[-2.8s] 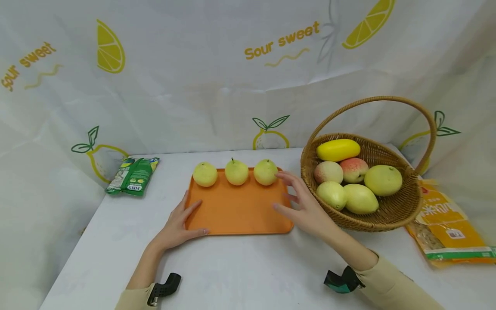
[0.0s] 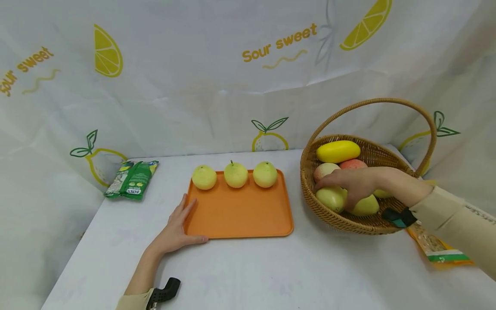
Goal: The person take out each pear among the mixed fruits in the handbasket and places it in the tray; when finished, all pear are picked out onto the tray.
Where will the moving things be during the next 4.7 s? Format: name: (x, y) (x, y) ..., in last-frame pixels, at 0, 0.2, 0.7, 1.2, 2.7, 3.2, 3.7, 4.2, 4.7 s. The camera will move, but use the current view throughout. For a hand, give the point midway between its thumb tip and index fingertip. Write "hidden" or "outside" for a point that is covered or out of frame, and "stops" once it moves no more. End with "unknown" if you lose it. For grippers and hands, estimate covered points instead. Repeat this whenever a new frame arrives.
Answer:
pale yellow pear: (331, 199) (331, 199) (330, 198) (333, 191) (312, 176) (282, 187) (262, 198) (250, 205) (241, 210)
right hand: (337, 203) (336, 204) (335, 204) (335, 194) (319, 172) (290, 182) (268, 195) (255, 201) (245, 206)

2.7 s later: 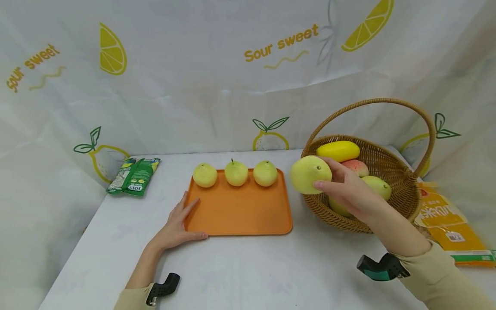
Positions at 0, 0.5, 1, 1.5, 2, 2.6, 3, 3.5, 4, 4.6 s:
pale yellow pear: (311, 175) (282, 185) (262, 196) (250, 203) (241, 208) (225, 212) (216, 213) (203, 212) (200, 210) (199, 211)
right hand: (319, 171) (289, 181) (268, 193) (255, 199) (245, 204) (230, 208) (220, 208) (208, 208) (204, 206) (209, 208)

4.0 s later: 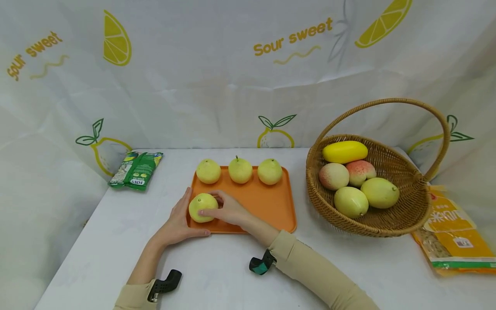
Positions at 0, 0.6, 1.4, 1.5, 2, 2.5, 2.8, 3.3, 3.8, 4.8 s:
right hand: (208, 203) (213, 206) (213, 210) (215, 210) (229, 213) (247, 221) (257, 226) (276, 231) (294, 236) (340, 213)

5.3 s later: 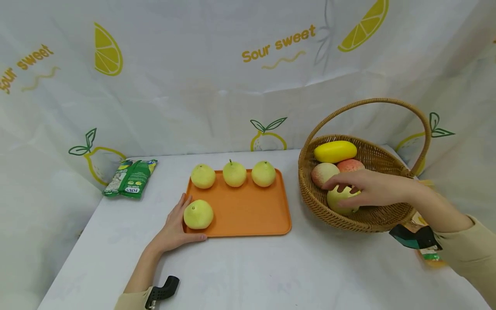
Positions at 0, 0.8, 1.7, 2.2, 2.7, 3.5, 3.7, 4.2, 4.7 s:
oval pale yellow pear: (343, 201) (342, 199) (342, 201) (339, 203) (334, 204) (328, 192) (327, 190) (331, 185) (333, 185)
right hand: (337, 199) (345, 199) (340, 199) (336, 198) (338, 206) (330, 193) (330, 191) (335, 189) (338, 187)

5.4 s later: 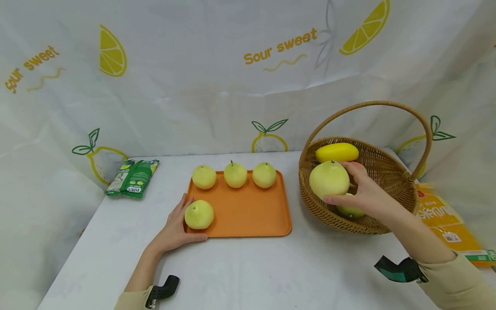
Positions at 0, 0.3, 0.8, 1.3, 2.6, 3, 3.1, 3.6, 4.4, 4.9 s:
oval pale yellow pear: (329, 180) (321, 183) (305, 185) (283, 196) (259, 212) (252, 213) (250, 213) (240, 214) (234, 215) (233, 214)
right hand: (335, 181) (326, 181) (308, 186) (287, 197) (263, 215) (255, 215) (253, 215) (243, 216) (237, 216) (241, 215)

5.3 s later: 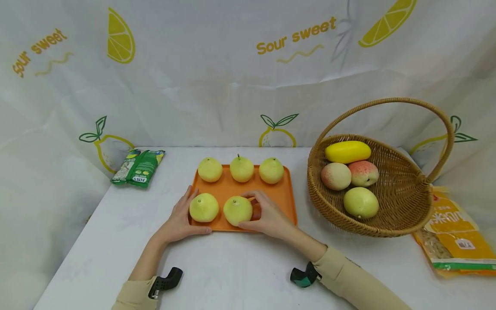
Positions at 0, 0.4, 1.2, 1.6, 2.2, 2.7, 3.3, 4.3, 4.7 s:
right hand: (245, 211) (247, 210) (267, 214) (283, 217) (301, 213) (326, 202) (344, 198) (361, 196) (363, 201)

